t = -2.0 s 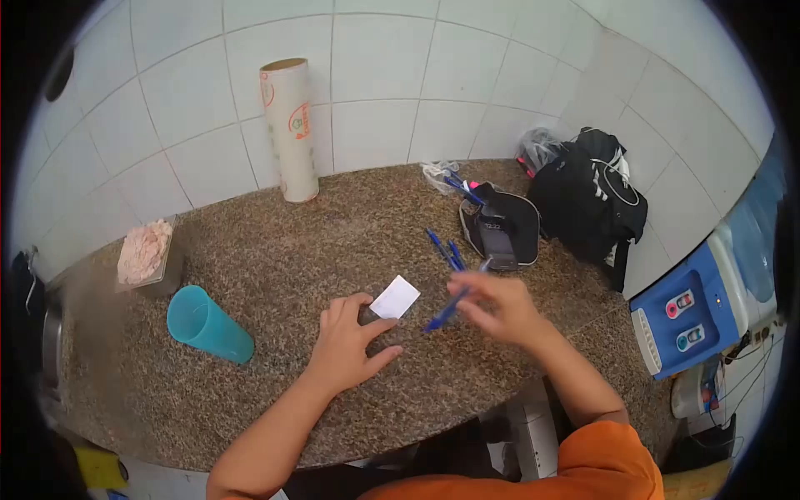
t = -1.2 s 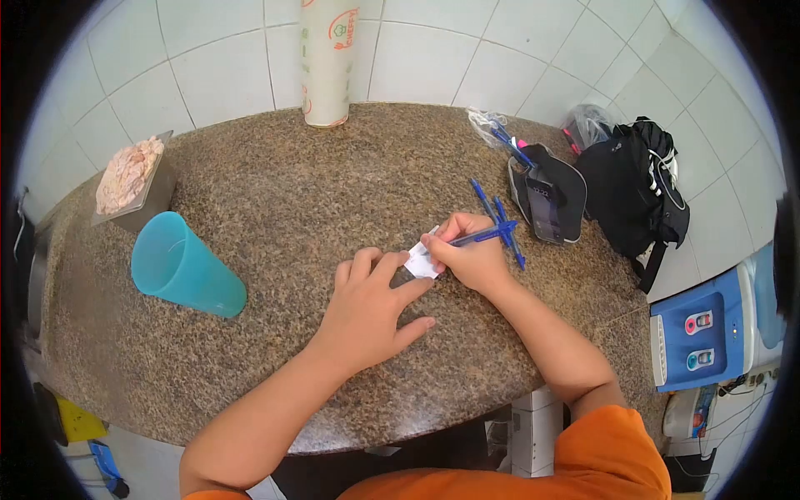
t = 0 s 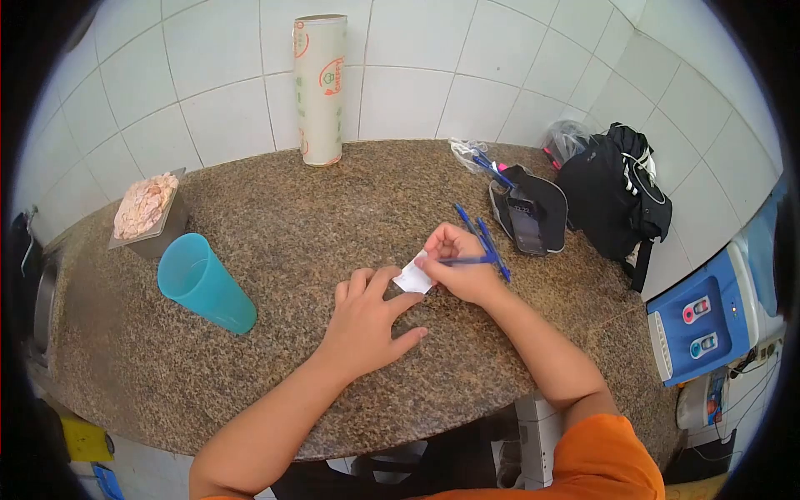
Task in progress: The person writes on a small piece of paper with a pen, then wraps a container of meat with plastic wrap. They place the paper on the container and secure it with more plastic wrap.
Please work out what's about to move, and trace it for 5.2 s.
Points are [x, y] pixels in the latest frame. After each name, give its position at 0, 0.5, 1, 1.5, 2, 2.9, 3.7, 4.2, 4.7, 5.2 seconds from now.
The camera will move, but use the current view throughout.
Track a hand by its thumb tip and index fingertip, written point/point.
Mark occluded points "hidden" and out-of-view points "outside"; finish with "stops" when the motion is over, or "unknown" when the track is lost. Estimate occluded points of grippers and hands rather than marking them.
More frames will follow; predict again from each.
blue ballpoint pen: [460, 260] [463, 253] [456, 259] [459, 253] [456, 252] [458, 247] [459, 246] stops

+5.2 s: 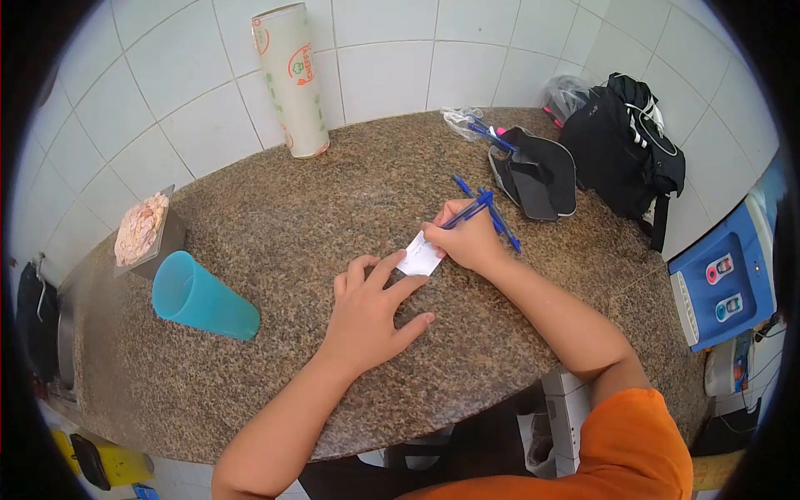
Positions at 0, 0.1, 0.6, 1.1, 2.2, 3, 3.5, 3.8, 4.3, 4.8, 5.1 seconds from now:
blue ballpoint pen: [461, 215] [462, 216] [463, 215] [463, 215] [455, 228] [454, 230] [455, 229] [456, 228] stops
small white piece of paper: [421, 255] [421, 255] [421, 254] [421, 254] [402, 261] [401, 262] [402, 261] stops

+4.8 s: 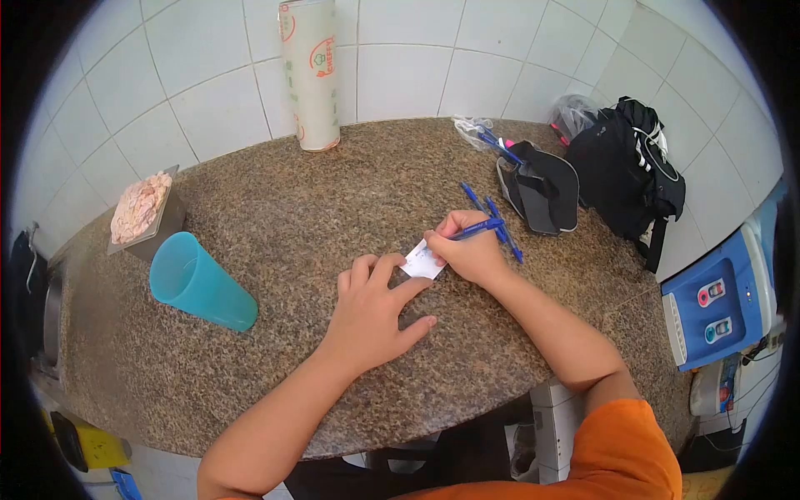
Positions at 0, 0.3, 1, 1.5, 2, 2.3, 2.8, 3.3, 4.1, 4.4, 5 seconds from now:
blue ballpoint pen: [468, 231] [468, 232] [470, 230] [471, 230] [470, 231] [473, 234] [420, 293] [418, 289] [367, 258] [414, 211] [501, 217]
small white piece of paper: [424, 259] [424, 259] [424, 259] [425, 259] [427, 258] [450, 250] [467, 257] stops
left hand: [430, 323]/[425, 286] [429, 324]/[425, 285] [430, 324]/[425, 285] [429, 324]/[425, 285] [429, 323]/[426, 285] [427, 315]/[422, 267] [387, 275]/[385, 267] [398, 280]/[385, 263] [331, 248]/[322, 237] [403, 286]/[382, 243] [448, 343]/[444, 286]
right hand: [427, 236]/[447, 245] [427, 237]/[443, 246] [429, 235]/[445, 246] [429, 235]/[446, 245] [432, 235]/[446, 245] [451, 246]/[465, 255] [413, 315]/[450, 322] [408, 305]/[444, 325] [414, 271]/[434, 280] [434, 239]/[431, 233] [468, 213]/[474, 215]

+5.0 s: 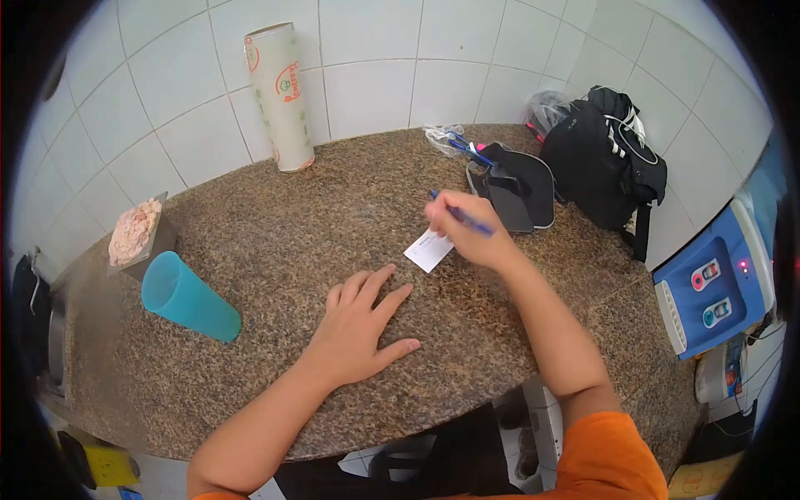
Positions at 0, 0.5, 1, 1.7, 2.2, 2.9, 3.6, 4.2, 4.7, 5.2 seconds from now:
blue ballpoint pen: [462, 219] [466, 237] [426, 249] [423, 248] [423, 247] [448, 231] [485, 219] [436, 253] [429, 247] [427, 249]
small white piece of paper: [429, 250] [400, 262] [386, 263] [387, 263] [386, 263] [391, 261] [401, 269] [389, 271] stops
left hand: [414, 345]/[407, 290] [411, 348]/[396, 293] [407, 347]/[390, 293] [406, 344]/[391, 289] [405, 345]/[388, 291] [406, 346]/[389, 293] [415, 352]/[391, 299] [417, 357]/[391, 293] stops
right hand: [429, 218]/[436, 219] [412, 243]/[417, 232] [378, 265]/[395, 265] [380, 264]/[400, 266] [380, 261]/[402, 265] [394, 236]/[411, 245] [460, 196]/[466, 200] [398, 256]/[397, 243] [387, 259]/[407, 264] [390, 263]/[406, 265]

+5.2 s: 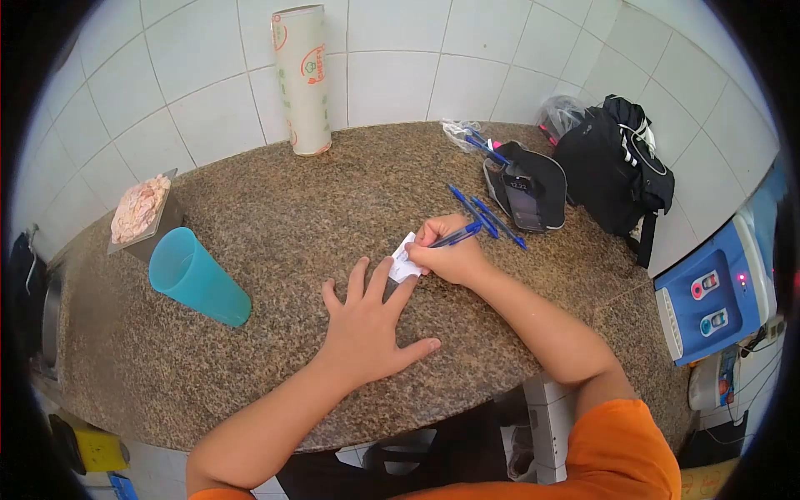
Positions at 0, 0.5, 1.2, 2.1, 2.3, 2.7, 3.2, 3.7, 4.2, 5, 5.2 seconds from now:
blue ballpoint pen: [448, 240] [449, 239] [450, 235] [451, 236] [451, 237] [450, 238] [459, 234] [463, 226] [457, 236] [455, 229] [456, 228]
right hand: [410, 252]/[426, 255] [410, 248]/[427, 254] [412, 245]/[430, 252] [411, 242]/[429, 250] [411, 243]/[429, 251] [413, 244]/[431, 251] [416, 238]/[437, 245] [418, 223]/[437, 235] [413, 242]/[425, 241] stops

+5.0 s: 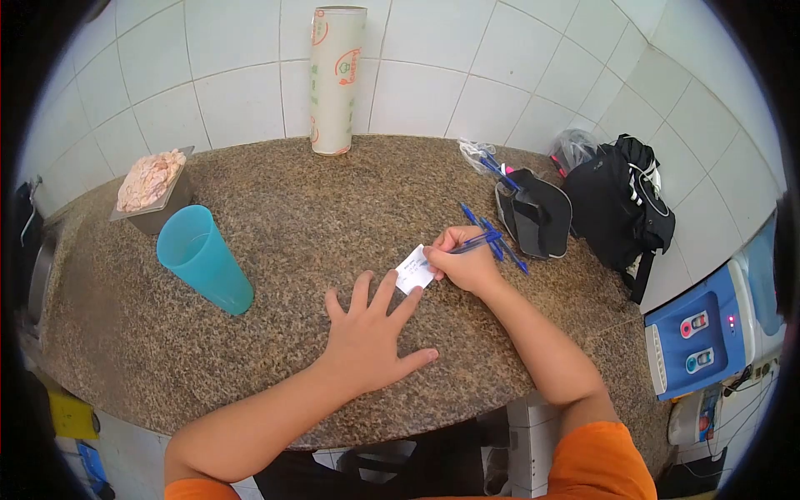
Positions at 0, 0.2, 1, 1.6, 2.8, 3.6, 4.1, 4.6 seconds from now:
blue ballpoint pen: [465, 246] [466, 246] [472, 245] [474, 248] [476, 247] [474, 248] [499, 232] [478, 242]
left hand: [431, 355]/[416, 293] [432, 354]/[416, 292] [432, 355]/[416, 293] [432, 355]/[417, 294] [433, 355]/[416, 294] [432, 354]/[415, 293] [431, 355]/[415, 294] [434, 339]/[405, 262]
right hand: [425, 251]/[438, 259] [426, 252]/[439, 259] [435, 244]/[449, 254] [435, 253]/[450, 262] [433, 253]/[447, 259] [434, 256]/[447, 262] [467, 219]/[465, 238] [436, 252]/[443, 239]

